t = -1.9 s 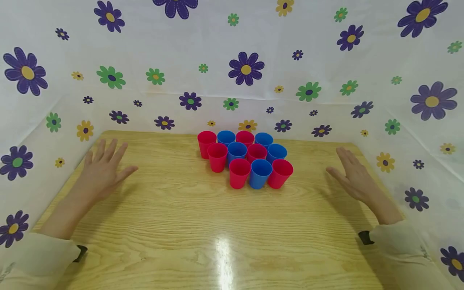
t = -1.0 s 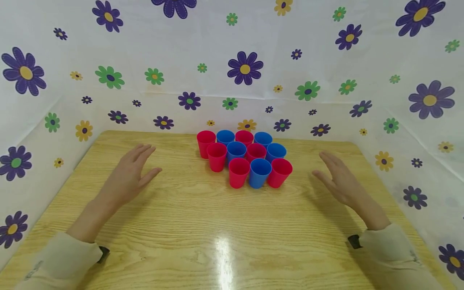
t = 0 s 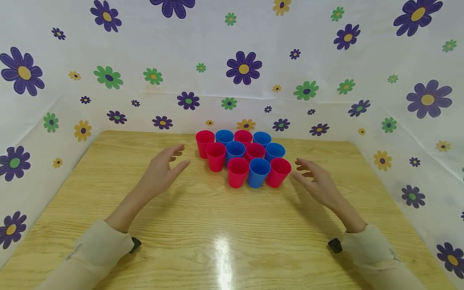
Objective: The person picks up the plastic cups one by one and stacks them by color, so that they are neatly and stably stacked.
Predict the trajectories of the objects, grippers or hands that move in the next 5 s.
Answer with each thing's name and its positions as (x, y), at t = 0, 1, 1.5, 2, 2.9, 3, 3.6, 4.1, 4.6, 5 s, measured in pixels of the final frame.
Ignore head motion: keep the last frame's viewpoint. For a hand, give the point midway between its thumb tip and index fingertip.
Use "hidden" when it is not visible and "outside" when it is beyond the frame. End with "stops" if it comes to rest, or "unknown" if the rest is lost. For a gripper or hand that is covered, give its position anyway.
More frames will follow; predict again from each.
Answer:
red plastic cup: (215, 157) (215, 156) (215, 157) (214, 159) (191, 175) (190, 176) (182, 178) (179, 177) stops
red plastic cup: (278, 172) (278, 173) (279, 172) (279, 174) (292, 185) (291, 186) (279, 193) (257, 194) (230, 181) (216, 166)
left hand: (190, 153) (215, 151) (216, 151) (215, 154) (193, 169) (191, 170) (186, 172) stops
right hand: (293, 166) (283, 168) (280, 167) (281, 169) (293, 179) (292, 181) (276, 187) (254, 189) (229, 175) (215, 160)

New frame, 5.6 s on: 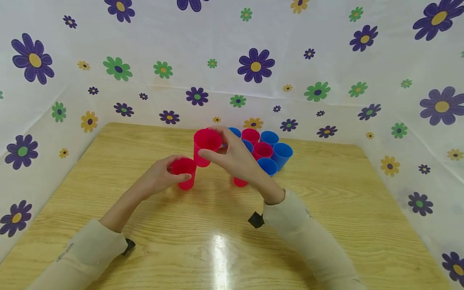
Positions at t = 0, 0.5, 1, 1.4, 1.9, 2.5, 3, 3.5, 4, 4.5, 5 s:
red plastic cup: (207, 147) (190, 141) (185, 144) (186, 165) stops
red plastic cup: (240, 181) (240, 181) (240, 181) (240, 181) (240, 181) (240, 181) (240, 181) (248, 172) (246, 173) (243, 173) (240, 177)
right hand: (206, 142) (191, 136) (187, 139) (187, 147) (200, 152) (232, 158) (248, 161) (246, 166) (244, 167) (242, 168) (239, 171)

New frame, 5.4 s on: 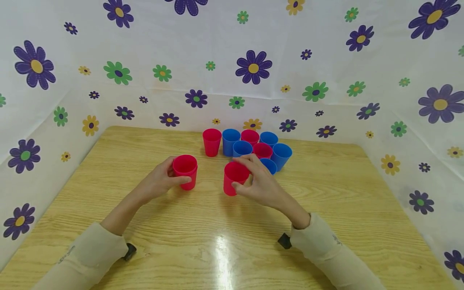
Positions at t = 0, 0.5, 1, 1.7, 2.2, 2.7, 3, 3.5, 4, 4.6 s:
red plastic cup: (235, 178) (226, 176) (217, 166) (211, 150) (202, 142) (188, 142) (184, 148) (185, 161) stops
right hand: (234, 172) (224, 169) (216, 155) (209, 139) (200, 130) (187, 132) (184, 138) (183, 149) (205, 149) (261, 147)

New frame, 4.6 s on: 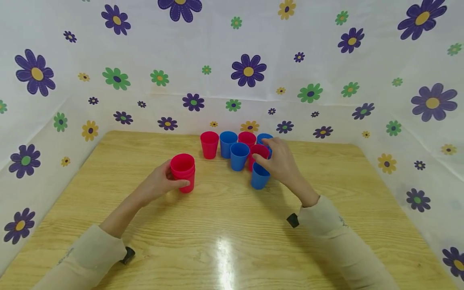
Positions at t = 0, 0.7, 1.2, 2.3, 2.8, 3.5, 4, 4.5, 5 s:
red plastic cup: (258, 155) (258, 155) (258, 155) (258, 154) (261, 147) (258, 142) (245, 144) (225, 147) (204, 146)
right hand: (258, 148) (260, 151) (259, 150) (259, 152) (261, 141) (258, 134) (245, 136) (224, 138) (203, 137)

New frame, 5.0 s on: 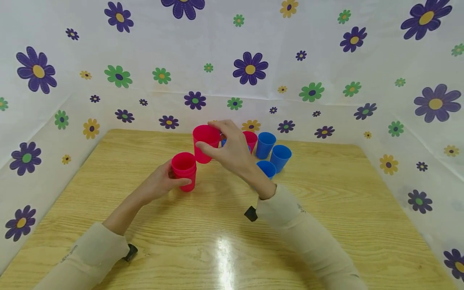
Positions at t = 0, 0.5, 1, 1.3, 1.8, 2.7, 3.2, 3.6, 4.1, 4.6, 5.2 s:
red plastic cup: (206, 143) (194, 143) (183, 145) (182, 148) (183, 158) stops
right hand: (206, 134) (194, 133) (183, 136) (181, 139) (192, 143) (247, 134) (263, 133) (261, 136) (254, 138) (250, 138) (249, 138)

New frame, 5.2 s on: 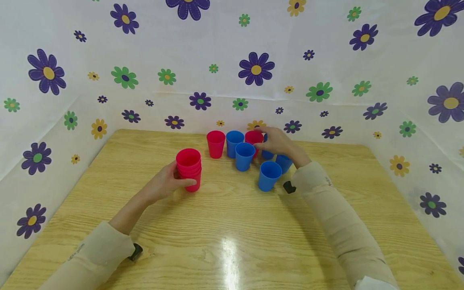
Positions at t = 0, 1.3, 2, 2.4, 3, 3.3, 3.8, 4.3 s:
red plastic cup: (254, 141) (267, 125) (272, 139) (269, 147) (248, 161) (235, 161) (208, 160) (193, 147)
right hand: (255, 138) (269, 121) (273, 132) (269, 141) (249, 154) (237, 154) (209, 153) (196, 138)

